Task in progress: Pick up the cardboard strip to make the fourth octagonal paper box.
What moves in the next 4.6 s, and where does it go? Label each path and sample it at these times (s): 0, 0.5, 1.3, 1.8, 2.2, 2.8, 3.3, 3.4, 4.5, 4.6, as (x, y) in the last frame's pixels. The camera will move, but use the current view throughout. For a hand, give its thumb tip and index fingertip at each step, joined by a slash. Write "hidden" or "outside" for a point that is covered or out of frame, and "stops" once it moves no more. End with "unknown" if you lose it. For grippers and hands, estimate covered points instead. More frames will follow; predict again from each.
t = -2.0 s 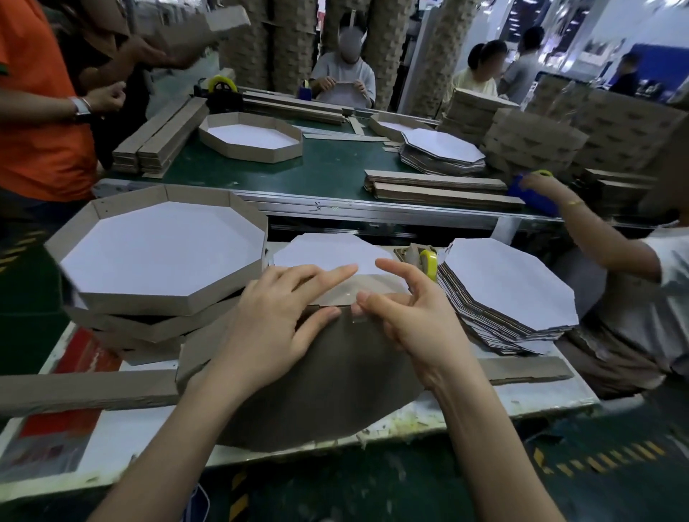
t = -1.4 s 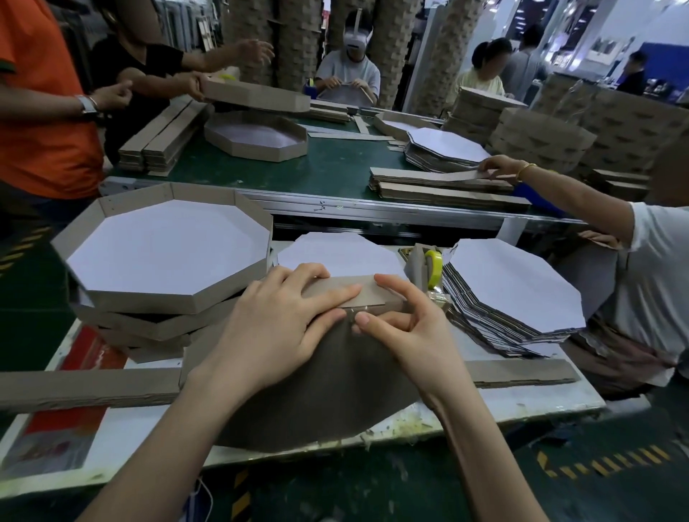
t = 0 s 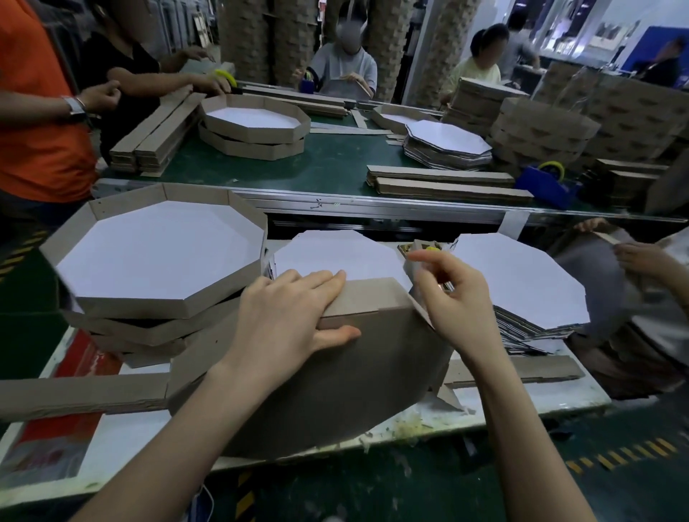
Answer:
octagonal brown cardboard box: (314, 370) (314, 368) (310, 365) (320, 365) (333, 358) (380, 322) (376, 315) (375, 314) (331, 343) (325, 350)
left hand: (361, 324)/(345, 267) (424, 319)/(421, 235) (331, 329)/(330, 279) (338, 331)/(350, 305) (361, 307)/(371, 287) (419, 267)/(421, 259) (404, 258)/(410, 250) (407, 257)/(409, 249) (337, 281)/(344, 262) (332, 285)/(338, 260)
right hand: (420, 270)/(404, 259) (409, 289)/(403, 311) (342, 295)/(345, 294) (359, 305)/(357, 301) (406, 250)/(397, 249) (430, 299)/(433, 301) (443, 285)/(438, 285) (442, 290)/(437, 292) (389, 218)/(390, 207) (373, 224)/(381, 215)

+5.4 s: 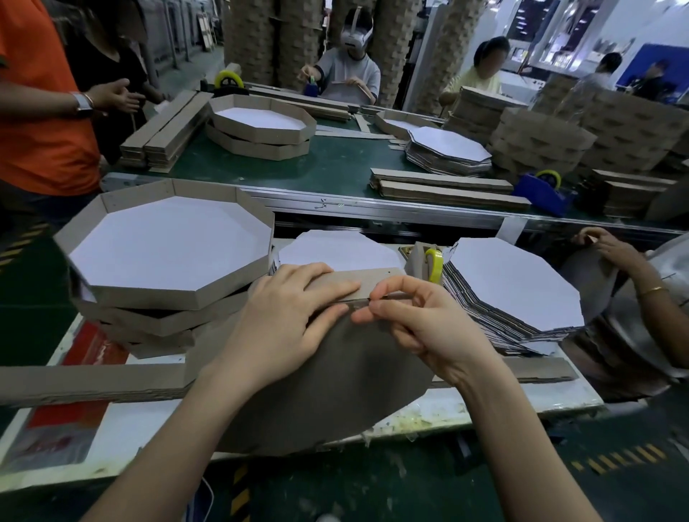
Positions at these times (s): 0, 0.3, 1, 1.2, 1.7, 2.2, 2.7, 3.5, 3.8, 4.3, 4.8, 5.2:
octagonal brown cardboard box: (318, 366) (319, 366) (326, 354) (327, 357) (323, 356) (335, 345) (324, 351) (334, 341) (345, 330) (382, 305) (391, 299) (390, 297)
left hand: (341, 303)/(356, 279) (343, 301)/(359, 277) (366, 292)/(359, 274) (368, 307)/(359, 278) (421, 315)/(399, 259) (330, 322)/(311, 262) (331, 324)/(327, 280) (352, 299)/(365, 283) (369, 286)/(378, 270) (410, 265)/(416, 256) (417, 257)/(421, 251) (416, 256)/(419, 251)
right hand: (370, 304)/(376, 301) (361, 313)/(374, 290) (418, 290)/(404, 245) (424, 266)/(412, 254) (407, 268)/(393, 297) (396, 270)/(390, 273) (358, 292)/(356, 289) (373, 273)/(372, 293) (420, 269)/(413, 268) (434, 297)/(431, 298) (441, 303)/(440, 301) (445, 322)/(441, 325)

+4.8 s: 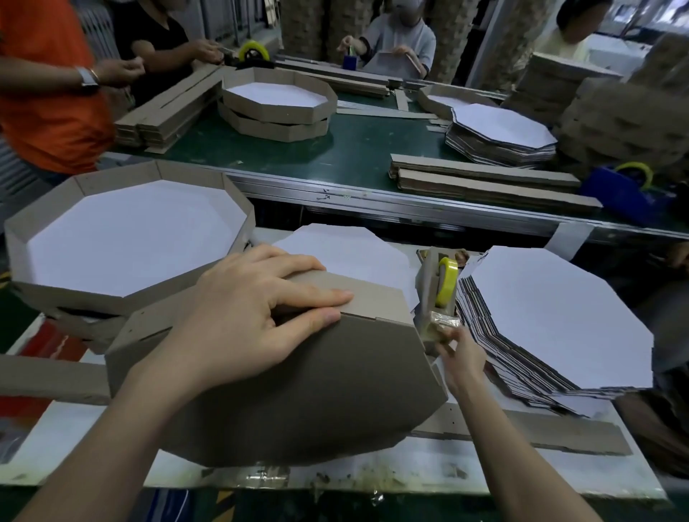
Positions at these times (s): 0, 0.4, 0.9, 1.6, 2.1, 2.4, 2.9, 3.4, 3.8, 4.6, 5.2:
octagonal brown cardboard box: (285, 370) (287, 365) (236, 399) (171, 440) (169, 446) (161, 446) (167, 436) (200, 415) (180, 432) (163, 451) (180, 443)
left hand: (339, 307)/(360, 294) (340, 305)/(358, 292) (266, 332)/(296, 307) (216, 363)/(216, 274) (215, 369)/(251, 321) (199, 362)/(242, 323) (244, 359)/(276, 320) (250, 394)/(249, 270) (323, 413)/(314, 269) (165, 418)/(187, 300) (175, 403)/(208, 317)
right hand: (445, 333)/(443, 330) (450, 355)/(445, 358) (386, 256)/(417, 223) (260, 334)/(269, 320) (244, 368)/(262, 345) (238, 371)/(276, 299) (272, 383)/(331, 288) (332, 319)/(328, 294) (332, 325)/(311, 333) (218, 343)/(226, 337) (237, 352)/(239, 331)

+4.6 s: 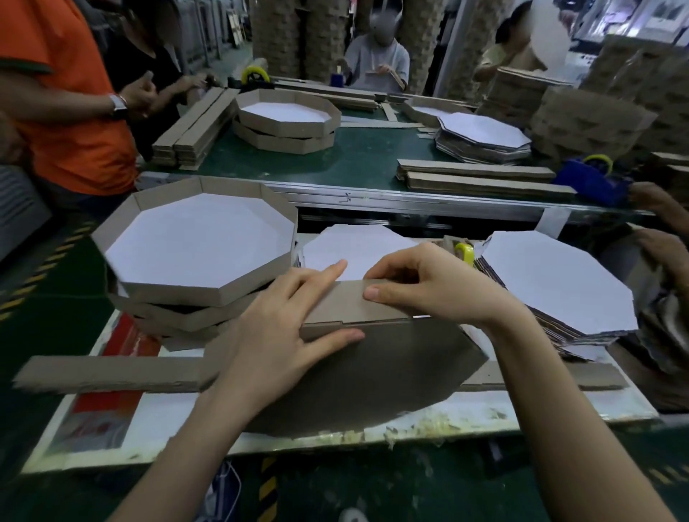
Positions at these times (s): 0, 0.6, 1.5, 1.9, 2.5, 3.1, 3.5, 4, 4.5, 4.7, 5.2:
octagonal brown cardboard box: (344, 362) (350, 359) (379, 322) (397, 300) (402, 299) (387, 308) (352, 327) (331, 346) (328, 355) (325, 353) (332, 354)
left hand: (360, 328)/(344, 258) (358, 322)/(351, 272) (411, 269)/(419, 255) (421, 252)/(426, 241) (429, 247)/(430, 240) (395, 258)/(402, 244) (363, 263)/(371, 250) (358, 282)/(350, 238) (357, 294)/(357, 251) (357, 291)/(369, 254) (366, 287)/(389, 264)
right hand: (365, 288)/(360, 288) (377, 294)/(367, 284) (466, 294)/(463, 299) (459, 302)/(462, 299) (472, 308)/(469, 316) (439, 261)/(435, 262) (413, 209)/(402, 200) (400, 261)/(375, 257) (421, 274)/(391, 261) (416, 296)/(390, 287) (418, 317)/(387, 303)

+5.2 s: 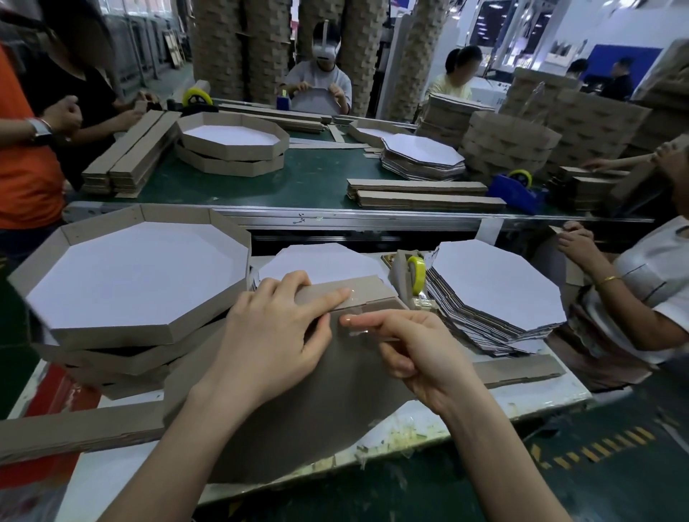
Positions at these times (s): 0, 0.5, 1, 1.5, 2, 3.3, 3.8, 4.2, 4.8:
octagonal brown cardboard box: (296, 382) (300, 379) (305, 373) (308, 369) (320, 356) (335, 340) (337, 338) (327, 343) (316, 351)
left hand: (326, 311)/(347, 286) (338, 307)/(361, 276) (359, 305)/(354, 288) (358, 314)/(352, 283) (361, 280)/(347, 263) (363, 282)/(338, 264) (392, 291)/(364, 229) (386, 295)/(364, 244) (379, 292)/(354, 274)
right hand: (378, 335)/(347, 325) (375, 335)/(342, 326) (400, 288)/(393, 306) (351, 287)/(350, 269) (419, 262)/(407, 258) (424, 337)/(420, 343) (383, 244)/(367, 217) (367, 268)/(350, 249) (355, 272)/(364, 287)

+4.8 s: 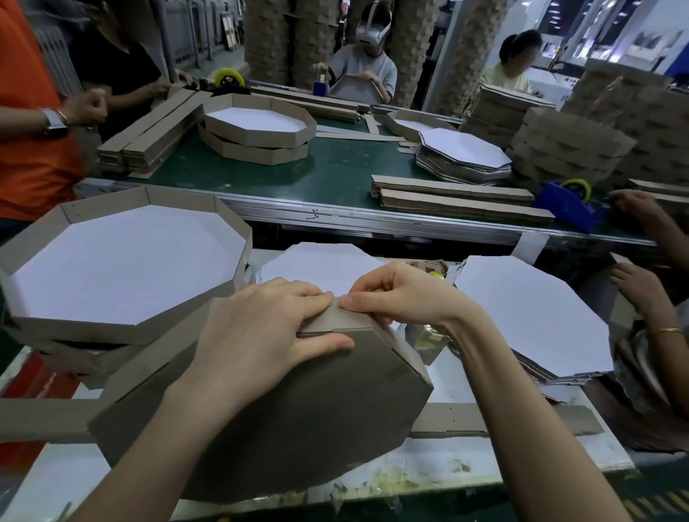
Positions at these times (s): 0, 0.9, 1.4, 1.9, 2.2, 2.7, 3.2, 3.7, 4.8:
octagonal brown cardboard box: (269, 396) (278, 390) (292, 384) (296, 384) (298, 381) (283, 388) (272, 395) (265, 400) (270, 401)
left hand: (355, 335)/(334, 301) (363, 325)/(366, 303) (358, 320)/(367, 304) (363, 318)/(368, 304) (360, 312)/(365, 299) (355, 313)/(346, 283) (343, 324)/(323, 272) (342, 324)/(335, 288) (347, 329)/(354, 317)
right hand: (337, 298)/(348, 316) (368, 307)/(350, 300) (431, 330)/(434, 332) (437, 332)/(434, 333) (437, 344)/(429, 351) (405, 300)/(398, 297) (354, 269)/(332, 252) (350, 283)/(331, 274) (340, 299)/(330, 305)

